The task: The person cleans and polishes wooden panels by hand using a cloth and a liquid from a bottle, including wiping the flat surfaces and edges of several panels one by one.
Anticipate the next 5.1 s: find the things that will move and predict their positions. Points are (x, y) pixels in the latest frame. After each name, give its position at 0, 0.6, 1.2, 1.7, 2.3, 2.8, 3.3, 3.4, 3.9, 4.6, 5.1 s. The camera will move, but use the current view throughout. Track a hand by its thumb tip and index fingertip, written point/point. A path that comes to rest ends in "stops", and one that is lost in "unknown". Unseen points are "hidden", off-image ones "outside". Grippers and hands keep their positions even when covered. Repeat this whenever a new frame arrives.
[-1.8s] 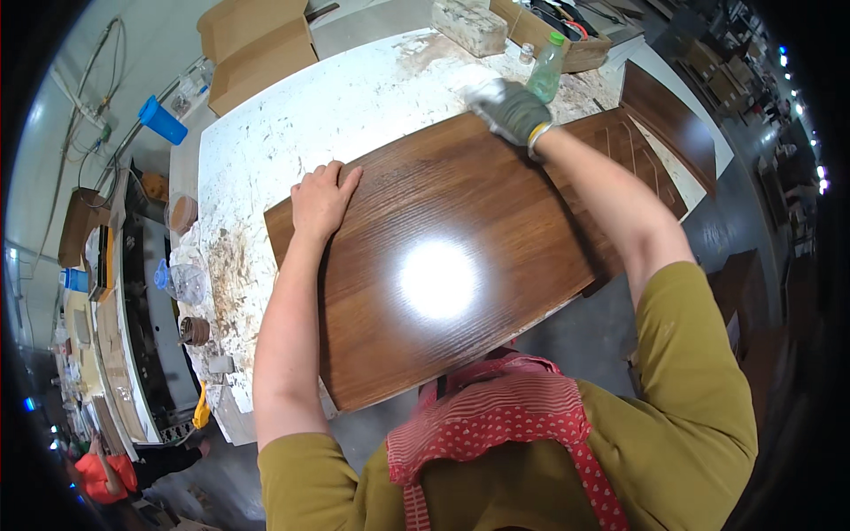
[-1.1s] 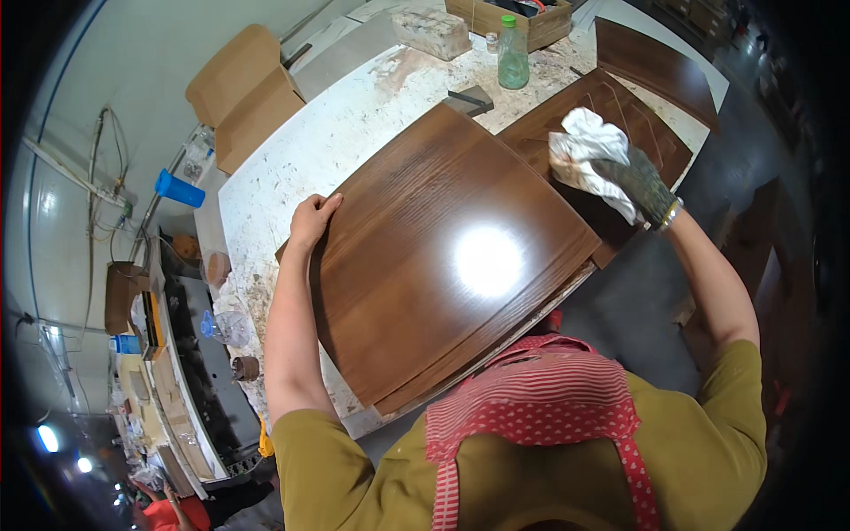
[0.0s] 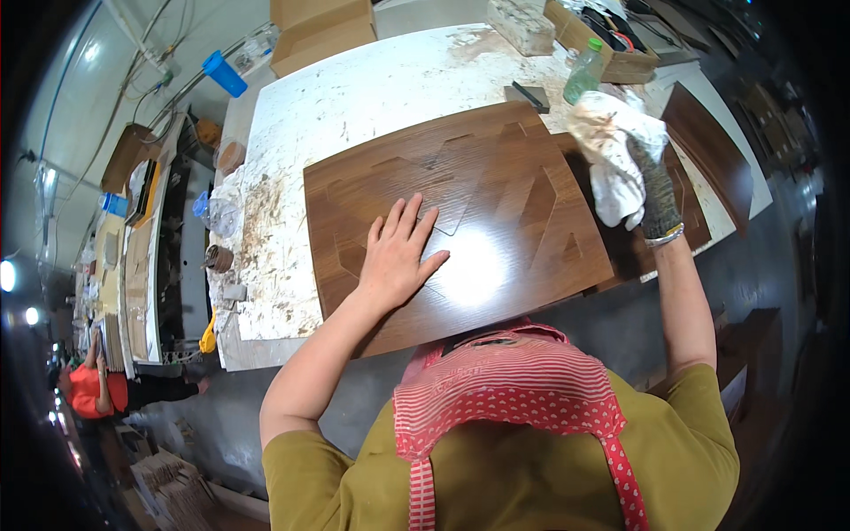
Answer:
brown wooden panel with carved pattern: (452, 219) (467, 219) (454, 233) (451, 232) (451, 232) (451, 232) (441, 239) (442, 236) (457, 236) (473, 222) (456, 206)
stained white cloth: (615, 149) (589, 209) (559, 239) (613, 193) (615, 207) (616, 176) stops
thin dark metal scraper blade: (529, 96) (529, 96) (529, 96) (529, 96) (549, 133) (569, 175) (457, 100) (407, 156) (349, 142) (328, 231) (350, 326)
left hand: (445, 255)/(433, 209) (483, 99)/(464, 82) (478, 109)/(466, 125) (499, 95)/(489, 94) (542, 92)/(533, 87) (561, 135)/(554, 143) (304, 230)/(286, 222) (313, 242)/(297, 229) (324, 266)/(317, 250) (335, 317)/(318, 294) (357, 343)/(337, 326)
right hand: (634, 144)/(623, 134) (604, 240)/(606, 200) (576, 253)/(564, 218) (616, 176)/(606, 173) (649, 198)/(665, 175) (581, 178)/(581, 162) (456, 113)/(460, 111) (423, 143)/(429, 141) (350, 162)/(355, 157) (334, 220)/(333, 218) (347, 311)/(353, 300)

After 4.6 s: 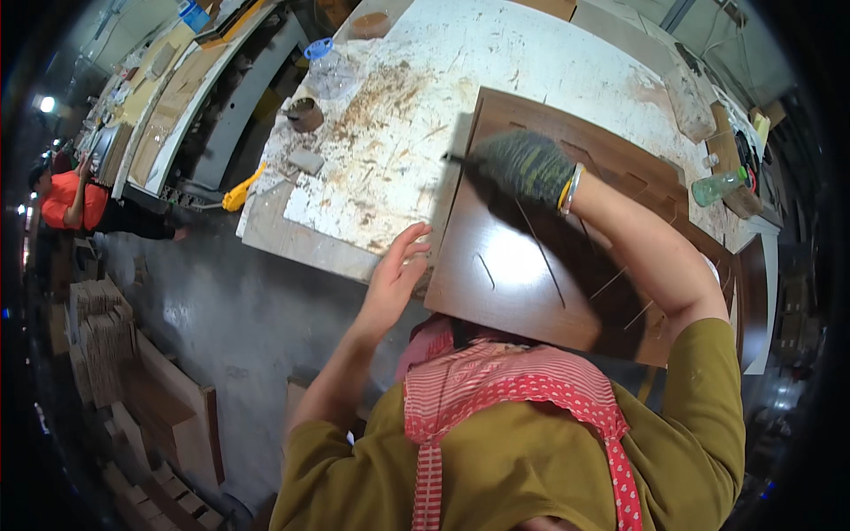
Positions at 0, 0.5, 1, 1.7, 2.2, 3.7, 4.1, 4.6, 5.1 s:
brown wooden panel with carved pattern: (564, 232) (556, 208) (548, 197) (552, 194) (547, 222) (534, 240) (540, 240) (532, 238) (528, 234)
thin dark metal scraper blade: (456, 159) (441, 272) hidden hidden (493, 282) (664, 272) (685, 263) (679, 208) (640, 229)
left hand: (437, 256)/(420, 219) (435, 292)/(420, 261) (421, 286)/(413, 262) (422, 221)/(427, 210) (460, 143)/(432, 123) (479, 153)/(463, 123) (480, 153)/(465, 124) (480, 150)/(465, 121) (466, 147)/(448, 118)
right hand: (490, 158)/(486, 154) (472, 261)/(479, 252) (501, 294)/(490, 284) (497, 246)/(499, 241) (524, 327)/(523, 315) (673, 300)/(676, 299) (686, 279)/(686, 283) (689, 234)/(693, 227) (669, 239)/(670, 237)

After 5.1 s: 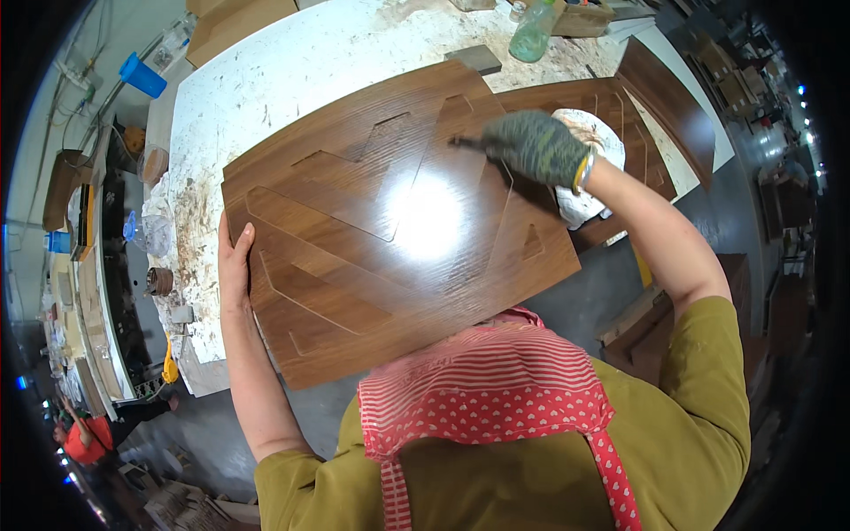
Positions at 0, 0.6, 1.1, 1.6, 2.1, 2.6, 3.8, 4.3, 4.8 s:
brown wooden panel with carved pattern: (398, 215) (397, 226) (391, 230) (377, 230) (382, 224) (376, 230) (368, 215) (347, 212) (368, 222)
stained white cloth: (594, 146) (594, 146) (594, 146) (594, 146) (594, 146) (594, 146) (550, 128) (320, 110) (400, 66)
thin dark metal scraper blade: (467, 143) (508, 179) (511, 263) (470, 180) (418, 91) (286, 119) hidden hidden hidden
left hand: (248, 226)/(231, 207) (250, 222)/(232, 204) (255, 218)/(237, 198) (258, 217)/(240, 195) (258, 221)/(239, 199) (262, 226)/(236, 210) (278, 208)/(240, 198) (286, 197)/(252, 189) (268, 212)/(243, 197)
right hand: (494, 133)/(497, 129) (534, 190)/(520, 174) (543, 246)/(519, 235) (454, 198)/(452, 189) (436, 128)/(428, 114) (319, 106)/(326, 102) (517, 94)/(519, 71) (355, 73)/(343, 66) (441, 65)/(426, 48)

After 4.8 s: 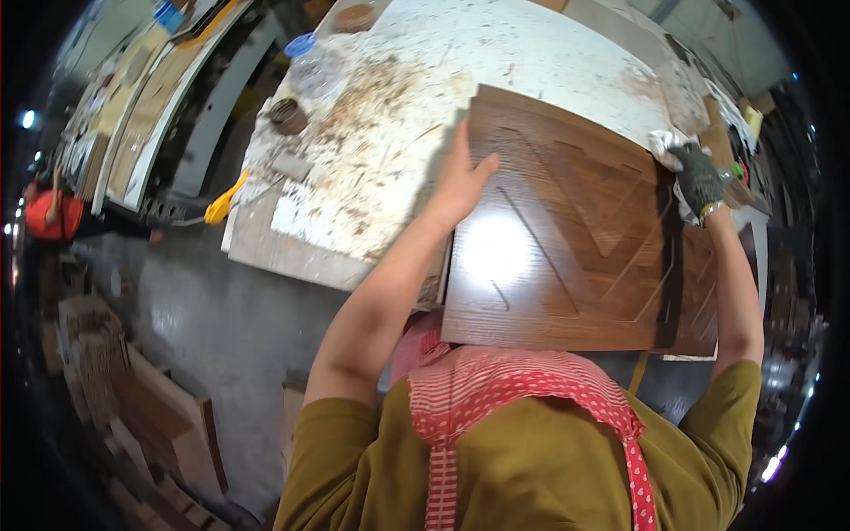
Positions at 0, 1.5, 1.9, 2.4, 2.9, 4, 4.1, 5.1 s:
brown wooden panel with carved pattern: (571, 232) (573, 221) (576, 236) (545, 225) (528, 237) (562, 223) (562, 222) (564, 239)
stained white cloth: (672, 157) (570, 280) (522, 308) (673, 290) (663, 209) (644, 328) (658, 334) (694, 221)
left hand: (495, 155)/(465, 120) (469, 138)/(451, 115) (560, 119)/(554, 78) (562, 137)/(562, 109) (554, 138)/(559, 112) (549, 138)/(550, 111) (548, 138)/(549, 112) (623, 140)/(595, 135)
right hand: (665, 164)/(663, 144) (538, 318)/(516, 297) (505, 336)/(494, 301) (632, 321)/(645, 287) (613, 225)/(613, 188) (641, 298)/(628, 271) (654, 312)/(640, 283) (684, 179)/(687, 158)

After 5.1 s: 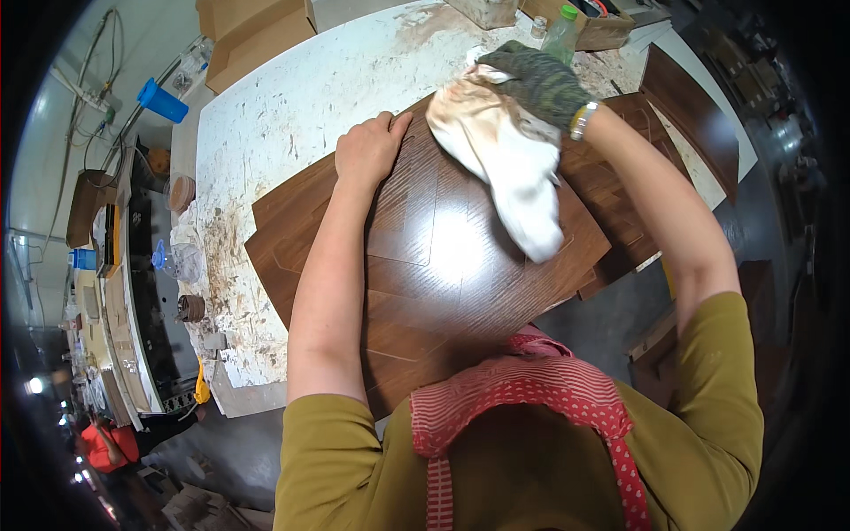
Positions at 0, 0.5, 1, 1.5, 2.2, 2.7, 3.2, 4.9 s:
brown wooden panel with carved pattern: (425, 252) (425, 243) (423, 246) (421, 238) (428, 242) (433, 239) (426, 238) (717, 132)
stained white cloth: (498, 153) (570, 202) (518, 170) (591, 230) (520, 162) (635, 283) (595, 262) (643, 312)
left hand: (406, 117)/(387, 133) (409, 117)/(391, 131) (411, 117)/(392, 133) (407, 115)/(389, 131) (400, 114)/(383, 129) (413, 110)/(398, 98) (418, 123)/(387, 114) unknown
right hand: (492, 93)/(481, 67) (581, 136)/(570, 97) (482, 127)/(482, 120) (590, 189)/(590, 129) (481, 135)/(471, 131) (647, 252)/(642, 222) (612, 290)/(600, 270) (681, 298)/(668, 240)

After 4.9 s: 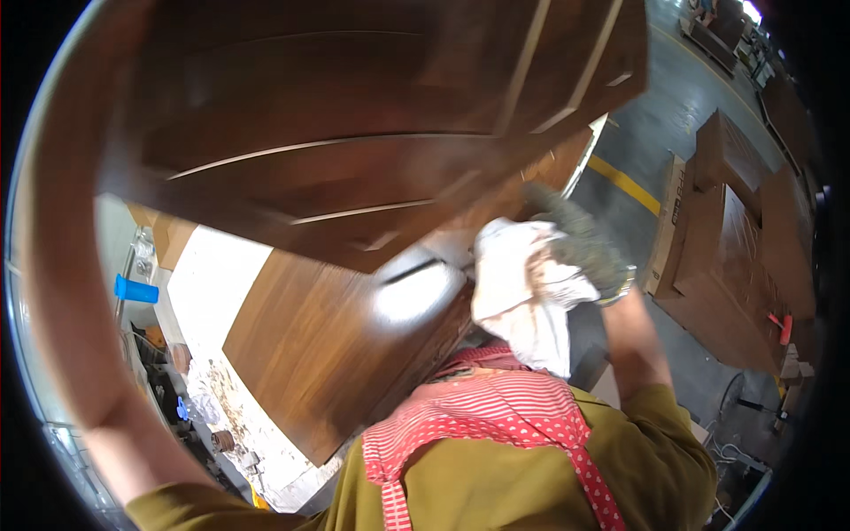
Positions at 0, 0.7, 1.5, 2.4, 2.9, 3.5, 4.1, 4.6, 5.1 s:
brown wooden panel with carved pattern: (379, 113) (497, 146) (481, 187) (488, 189) (474, 191) (472, 188) (475, 196) (485, 191) (485, 185)
stained white cloth: (525, 285) (592, 252) (564, 268) (561, 269) (589, 154) (550, 149) (554, 141) (514, 137) (548, 124)
right hand: (547, 251)/(524, 200) (589, 227)/(576, 220) (553, 230)/(550, 235) (561, 259)/(547, 246) (598, 116)/(595, 106) (559, 160)/(551, 131) (548, 121)/(545, 105) (508, 147)/(489, 132) (508, 81)/(496, 78)

